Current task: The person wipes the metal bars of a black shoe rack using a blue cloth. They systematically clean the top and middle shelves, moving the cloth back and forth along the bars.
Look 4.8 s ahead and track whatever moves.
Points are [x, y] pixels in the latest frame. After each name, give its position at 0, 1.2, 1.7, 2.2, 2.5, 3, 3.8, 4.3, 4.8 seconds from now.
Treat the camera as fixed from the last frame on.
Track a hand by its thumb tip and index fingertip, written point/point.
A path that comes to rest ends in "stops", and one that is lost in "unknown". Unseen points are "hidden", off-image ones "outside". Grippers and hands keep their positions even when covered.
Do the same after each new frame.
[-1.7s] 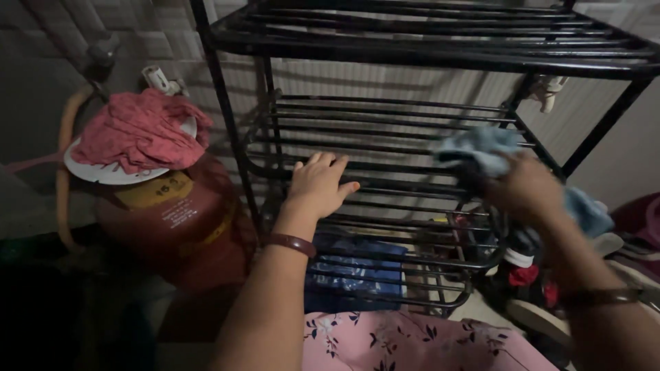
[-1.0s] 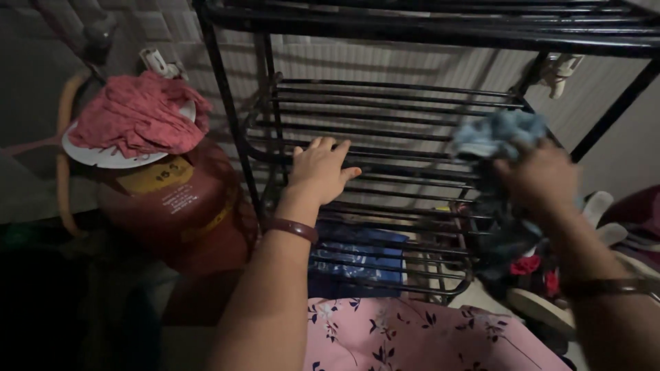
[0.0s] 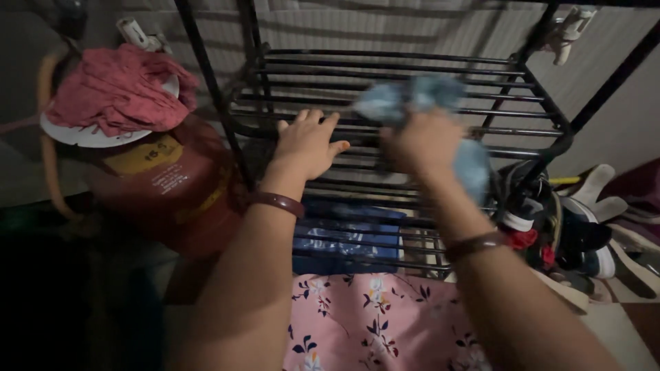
blue patterned cloth: [421, 111] [509, 121] [417, 116] [367, 108] [442, 119] [458, 110] [390, 118] outside outside
left hand: [348, 144]/[335, 115] [347, 144]/[333, 115] [346, 147]/[333, 116] [332, 150]/[322, 122] [347, 144]/[333, 113] [347, 146]/[333, 115] [366, 7]/outside [348, 20]/[361, 2] [347, 149]/[350, 141]
right hand: [387, 131]/[411, 112] [509, 134]/[533, 112] [408, 155]/[414, 118] [359, 155]/[355, 112] [439, 161]/[437, 126] [436, 130]/[455, 109] [383, 165]/[374, 124] [423, 24]/outside outside

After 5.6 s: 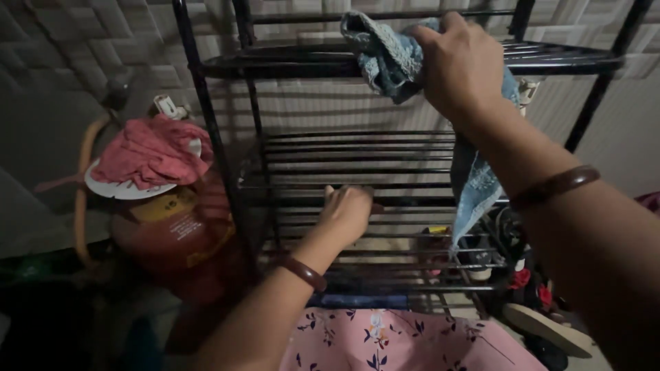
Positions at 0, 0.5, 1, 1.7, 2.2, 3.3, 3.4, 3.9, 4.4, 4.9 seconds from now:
blue patterned cloth: [407, 64] [419, 84] [372, 163] [454, 191] [501, 169] [392, 161] [437, 161] [450, 192] [489, 162] [500, 169]
left hand: [364, 207]/[364, 209] [378, 210]/[351, 197] [348, 175]/[343, 156] [348, 180]/[345, 171] [362, 171]/[356, 170] [357, 179]/[350, 167] [365, 172]/[355, 156] [358, 177]/[349, 168] [362, 173]/[347, 157] [363, 172]/[348, 158]
right hand: [429, 53]/[415, 32] [414, 110]/[423, 77] [353, 177]/[375, 161] [385, 173]/[388, 167] [491, 171]/[505, 166] [394, 163]/[403, 156] [441, 169]/[450, 161] [388, 163]/[397, 160] [468, 169]/[488, 168] [497, 177]/[508, 176]

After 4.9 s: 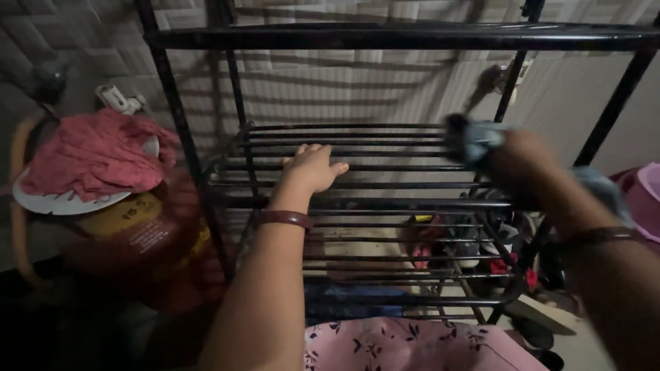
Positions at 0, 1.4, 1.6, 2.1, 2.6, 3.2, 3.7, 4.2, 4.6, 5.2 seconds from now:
blue patterned cloth: [490, 153] [396, 158] [397, 152] [336, 158] [351, 163] [332, 169] [268, 165] [296, 162] [341, 168] [304, 165]
left hand: [346, 165]/[328, 149] [337, 165]/[321, 144] [309, 144]/[302, 146] [223, 151]/[230, 162] [209, 147]/[214, 142] [207, 151]/[216, 146] [212, 153]/[216, 147] [208, 152]/[216, 147] [205, 151]/[216, 146] [214, 153]/[222, 153]
right hand: [487, 161]/[498, 160] [378, 179]/[389, 145] [383, 171]/[397, 136] [310, 168]/[330, 156] [356, 173]/[362, 159] [344, 178]/[340, 156] [274, 175]/[259, 156] [308, 172]/[301, 157] [362, 182]/[348, 153] [318, 176]/[304, 158]

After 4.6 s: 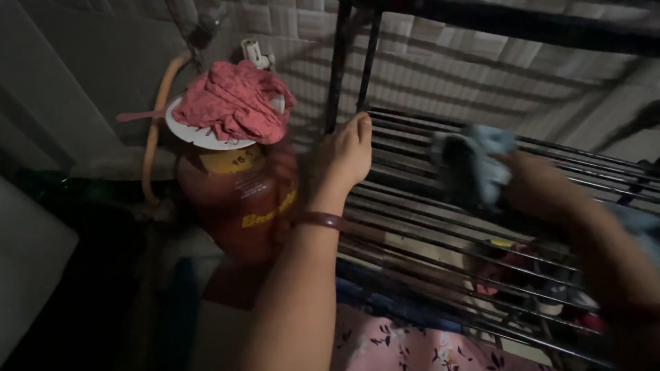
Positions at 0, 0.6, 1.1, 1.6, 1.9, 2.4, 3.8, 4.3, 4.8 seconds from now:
blue patterned cloth: [480, 170] [441, 156] [467, 187] [600, 194] [602, 198] [523, 175] [636, 214] outside [522, 194]
left hand: [365, 116]/[367, 114] [371, 120]/[369, 122] [365, 121]/[364, 122] [372, 121]/[368, 134] [449, 151]/[435, 122] [461, 165]/[452, 145] [464, 165]/[451, 142] [467, 169]/[447, 145] [464, 138]/[452, 141]
right hand: [503, 191]/[492, 156] [454, 172]/[441, 149] [392, 154]/[383, 135] [634, 226]/[633, 200] [634, 231]/[635, 191] [516, 173]/[530, 171] [636, 223]/[643, 185] outside [513, 205]/[535, 169]

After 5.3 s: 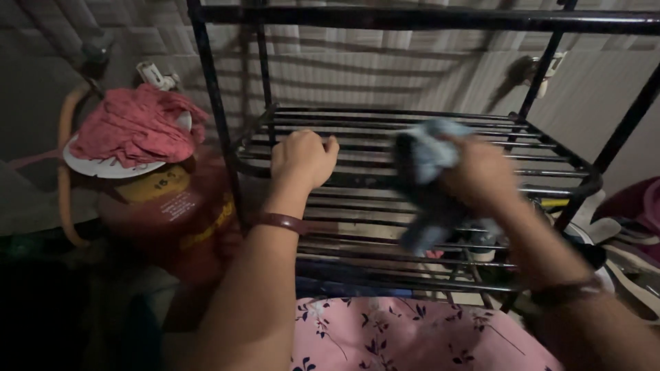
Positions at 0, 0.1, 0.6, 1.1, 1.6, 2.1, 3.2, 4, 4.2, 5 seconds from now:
blue patterned cloth: [433, 170] [498, 172] [369, 163] [528, 169] [470, 165] [364, 157] [522, 180] [459, 173] [459, 170] [380, 160]
left hand: [334, 140]/[317, 158] [334, 138]/[320, 154] [328, 137]/[309, 156] [327, 137]/[312, 166] [327, 137]/[311, 160] [315, 156]/[308, 159] [325, 137]/[308, 161] [311, 138]/[304, 154] [274, 139]/[267, 160] [271, 133]/[261, 162]
right hand: [444, 173]/[443, 139] [511, 174]/[515, 137] [378, 166]/[377, 135] [539, 177]/[554, 137] [494, 198]/[486, 151] [370, 182]/[365, 140] [517, 196]/[528, 150] [495, 201]/[481, 155] [475, 192]/[474, 147] [390, 176]/[389, 138]

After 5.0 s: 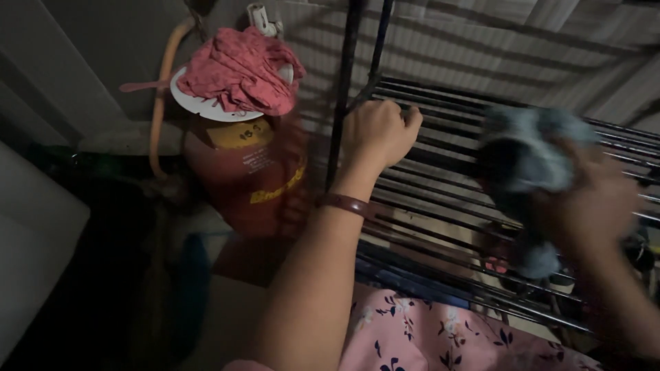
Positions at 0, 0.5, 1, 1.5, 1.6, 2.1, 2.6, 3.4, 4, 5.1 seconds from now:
blue patterned cloth: [531, 165] [561, 186] [437, 147] [548, 165] [570, 169] outside outside [621, 199] [555, 172] outside
left hand: [419, 106]/[392, 136] [413, 107]/[390, 139] [405, 116]/[389, 129] [416, 106]/[396, 136] [414, 107]/[397, 129] [412, 108]/[394, 127] [517, 152]/[495, 135] [510, 148]/[486, 134] [513, 148]/[488, 141] [509, 145]/[485, 136]
right hand: [538, 186]/[557, 142] [560, 199]/[570, 154] [433, 168]/[443, 124] unknown

